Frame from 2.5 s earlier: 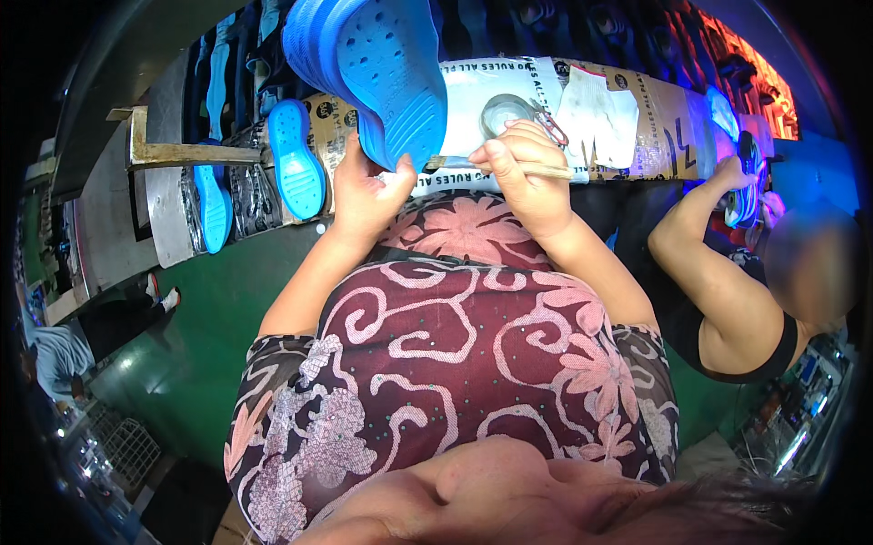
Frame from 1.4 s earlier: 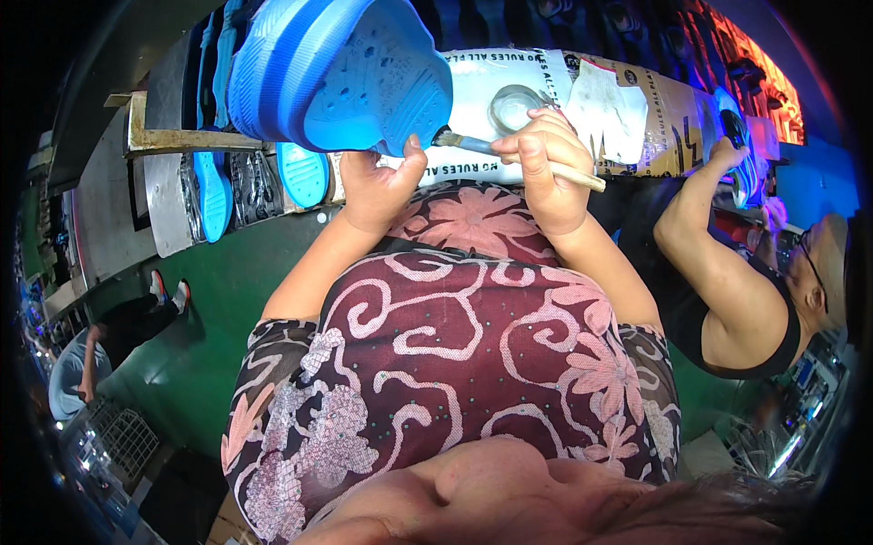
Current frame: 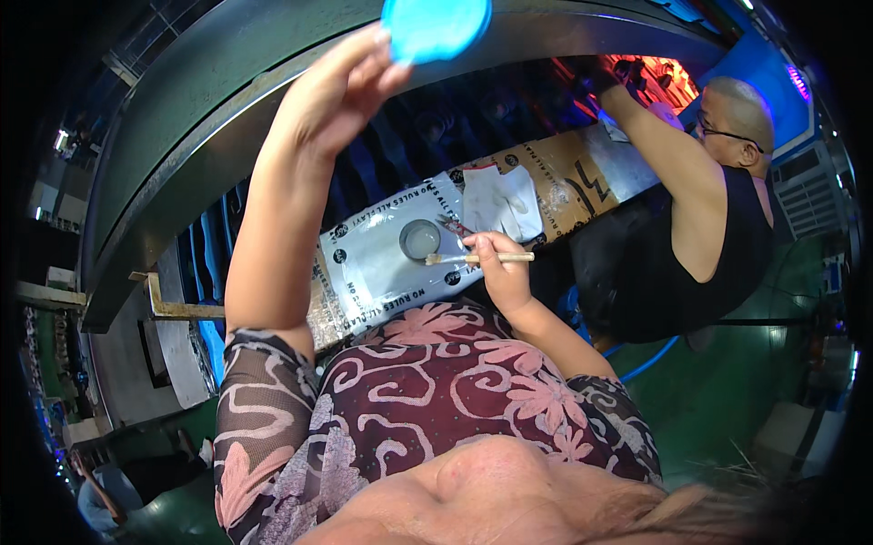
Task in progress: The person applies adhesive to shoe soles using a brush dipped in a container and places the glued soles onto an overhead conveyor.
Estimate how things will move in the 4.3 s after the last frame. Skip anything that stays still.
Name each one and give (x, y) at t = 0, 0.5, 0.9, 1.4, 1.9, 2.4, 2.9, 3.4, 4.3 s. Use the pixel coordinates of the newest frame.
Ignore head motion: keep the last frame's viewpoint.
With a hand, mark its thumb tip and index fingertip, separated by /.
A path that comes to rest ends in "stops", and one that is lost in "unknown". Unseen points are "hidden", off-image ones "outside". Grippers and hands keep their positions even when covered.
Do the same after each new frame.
wooden-handled glue brush: (480, 258) (472, 251) (472, 249) (470, 247) (431, 266) (440, 262) (431, 272) stops
blue shoe sole: (299, 302) (299, 302) (278, 296) (278, 265) (318, 227) (321, 230) (326, 235) (322, 240) (317, 238)
left hand: (375, 35)/(386, 29) (281, 270)/(268, 250) (286, 328)/(276, 323) (329, 296)/(316, 284) (359, 283)/(346, 266) (361, 286)/(346, 268) (365, 288)/(356, 273) (368, 285)/(358, 272) (362, 283)/(353, 267)
right hand: (480, 240)/(469, 248) (472, 234)/(465, 243) (471, 228)/(454, 244) (479, 223)/(462, 243) (426, 246)/(422, 263) (430, 242)/(429, 260) (416, 259)/(422, 270) (413, 270)/(423, 277) (423, 257)/(423, 270)

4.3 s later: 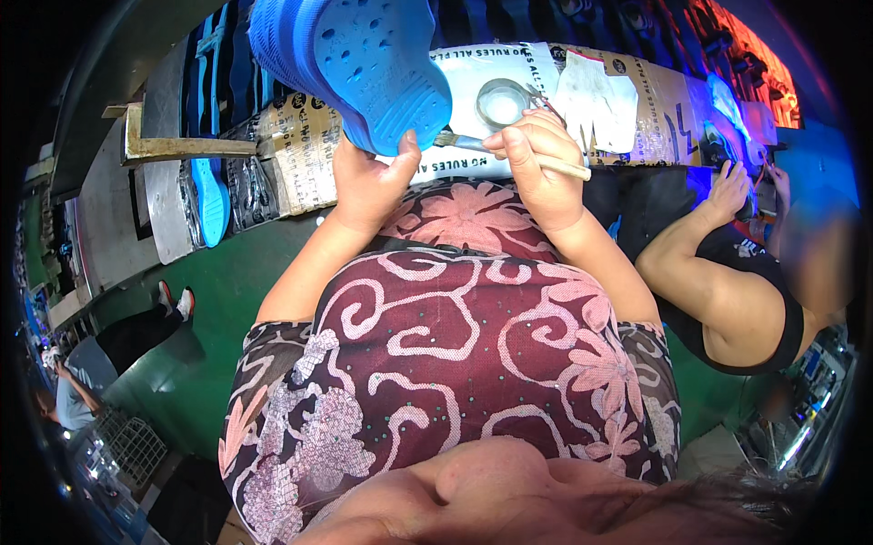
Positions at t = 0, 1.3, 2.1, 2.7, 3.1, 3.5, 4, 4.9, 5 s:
wooden-handled glue brush: (513, 153) (567, 151) (563, 144) (563, 121) (560, 121) (581, 123) (542, 148) (526, 152) (535, 149)
blue shoe sole: (209, 192) (209, 192) (228, 189) (226, 203) (248, 183) (311, 104) (336, 63) (352, 66) (347, 64)
right hand: (512, 131)/(502, 146) (579, 129)/(553, 142) (578, 120)/(557, 137) (551, 111)/(552, 117) (552, 112)/(552, 119) (583, 105)/(569, 114) (547, 122)/(527, 137) (508, 131)/(509, 145) (520, 127)/(519, 140)

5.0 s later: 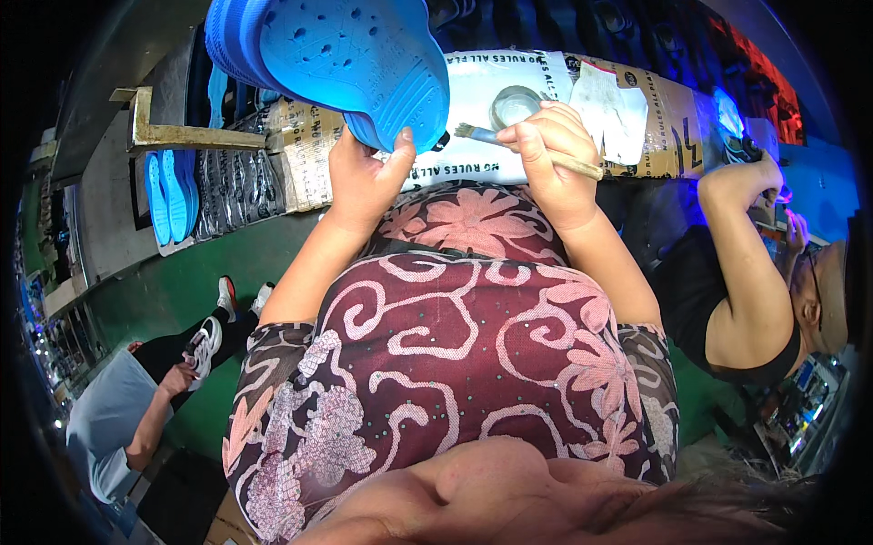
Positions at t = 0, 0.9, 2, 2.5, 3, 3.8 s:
wooden-handled glue brush: (529, 150) (518, 154) (538, 142) (581, 162) (581, 151) (571, 126)
blue shoe sole: (344, 57) (352, 61) (367, 55) outside hidden hidden
left hand: (408, 134)/(390, 107) (413, 132)/(396, 108) (411, 126)/(391, 102) outside (382, 35)/(403, 23) (196, 212)/(211, 217)
right hand: (515, 128)/(514, 140) (508, 134)/(504, 146) (526, 118)/(523, 132) (590, 141)/(568, 152) (592, 133)/(570, 142) (578, 100)/(559, 116)

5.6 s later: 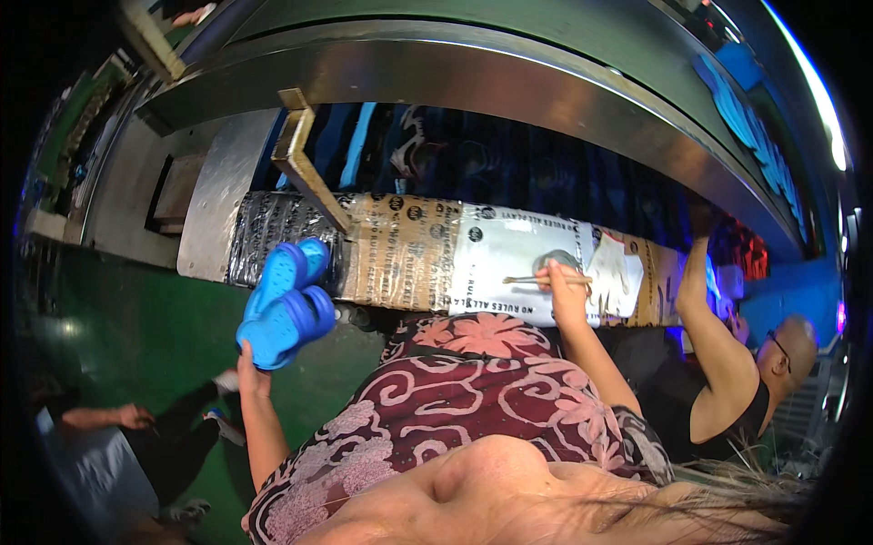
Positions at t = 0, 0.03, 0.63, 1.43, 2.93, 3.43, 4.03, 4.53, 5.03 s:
wooden-handled glue brush: (548, 279) (547, 280) (575, 302) (574, 301) (562, 306) (569, 305) (555, 309) (557, 312) (559, 316)
blue shoe sole: (284, 327) (294, 327) (416, 279) (446, 258) (497, 242) (507, 239) (532, 253) (526, 249) (516, 245)
blue shoe sole: (274, 283) (288, 283) (370, 235) (374, 251) stops
blue shoe sole: (314, 313) (325, 315) (429, 245) stops
blue shoe sole: (308, 262) (322, 262) (343, 246) (341, 255) stops
left hand: (243, 340)/(254, 332) (251, 340)/(263, 331) (348, 290)/(329, 283) (407, 297)/(387, 274) (491, 286)/(477, 257) (491, 283)/(477, 252) (491, 287)/(482, 262) stops
right hand: (552, 262)/(540, 276) (551, 262)/(539, 276) (586, 287)/(568, 296) (587, 287)/(571, 295) (576, 290)/(558, 299) (579, 290)/(561, 295) (554, 293)/(544, 304) (554, 299)/(547, 306) (551, 304)/(549, 310)

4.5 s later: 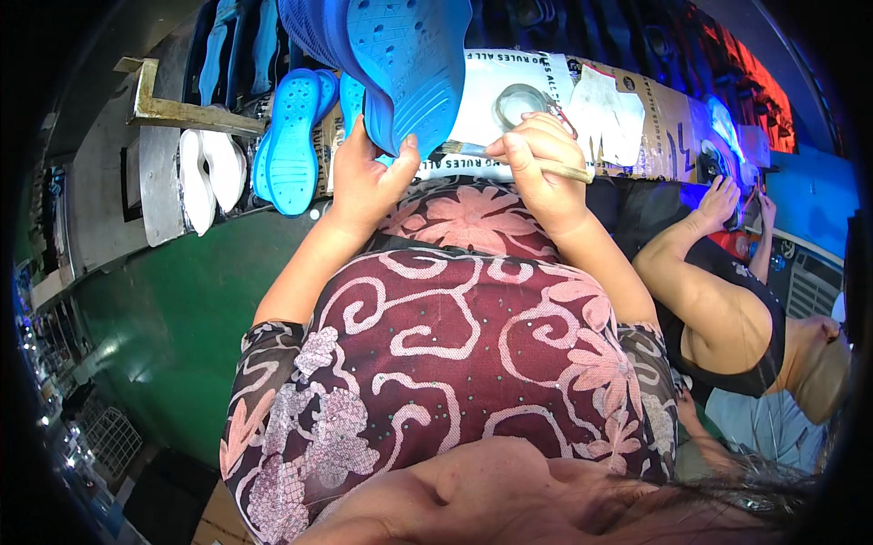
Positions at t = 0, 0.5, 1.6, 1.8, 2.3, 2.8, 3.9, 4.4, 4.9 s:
wooden-handled glue brush: (518, 159) (522, 165) (519, 162) (524, 171) (539, 167) (575, 172) (567, 141) (537, 117) (574, 120)
blue shoe sole: (398, 65) (366, 64) (342, 96) (333, 83) (348, 88) outside hidden hidden hidden
blue shoe sole: (293, 142) (293, 142) (293, 142) (293, 142) (293, 142) hidden (273, 148) (277, 147) (276, 123)
left hand: (412, 141)/(396, 112) (414, 139)/(397, 108) (428, 134)/(422, 111) (423, 134)/(415, 112) (426, 131)/(420, 105) (490, 88)/(485, 19) (255, 172)/(242, 163) (255, 175)/(257, 167) (282, 171)/(290, 157)
right hand: (507, 140)/(502, 152) (504, 148)/(506, 157) (515, 146)/(505, 154) (516, 153)/(508, 163) (533, 144)/(522, 158) (583, 152)/(568, 151) (582, 124)/(557, 131) (526, 106)/(528, 111) (568, 101)/(553, 107)

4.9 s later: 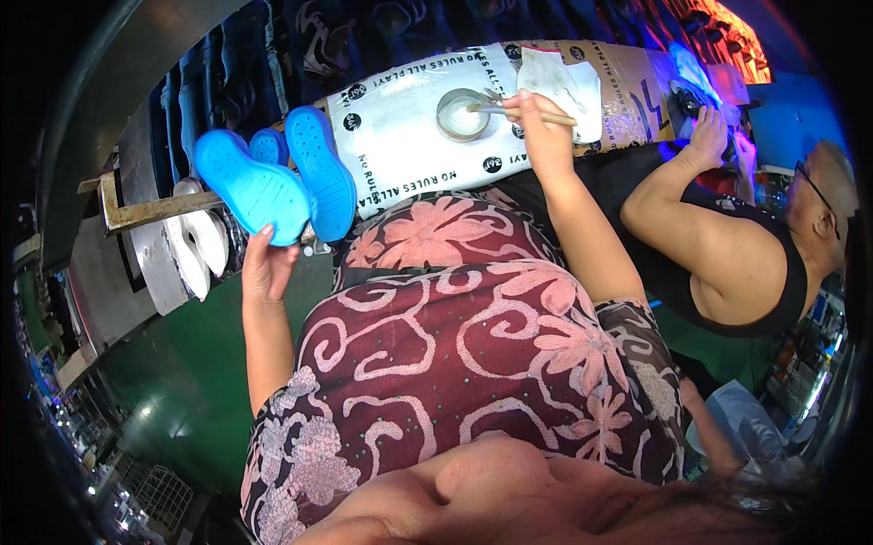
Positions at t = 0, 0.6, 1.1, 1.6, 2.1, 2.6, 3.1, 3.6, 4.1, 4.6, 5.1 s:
wooden-handled glue brush: (521, 113) (467, 164) (508, 133) (523, 141) (522, 137) (510, 134) (477, 149) (439, 172) (438, 172) (435, 178) (435, 184)
blue shoe sole: (252, 188) (292, 114) (286, 110) outside hidden hidden hidden hidden hidden hidden hidden
blue shoe sole: (321, 173) (321, 173) (321, 173) (321, 173) (321, 173) (310, 160) (255, 143) (286, 122) (293, 122) (303, 125) (284, 136)
left hand: (269, 230)/(273, 214) (338, 180)/(315, 155) (336, 174)/(314, 149) outside (330, 134)/(325, 112) (310, 191)/(315, 190) (331, 186)/(311, 167) (353, 181)/(339, 163) (354, 185)/(336, 163) (358, 185)/(337, 164) (360, 182)/(343, 164)
right hand: (510, 97)/(499, 105) (466, 137)/(451, 155) (527, 112)/(498, 123) (537, 118)/(509, 132) (537, 116)/(510, 130) (525, 113)/(500, 131) (490, 119)/(463, 143) (430, 150)/(428, 168) (422, 154)/(426, 168) (419, 166)/(422, 175) (419, 169)/(425, 181)

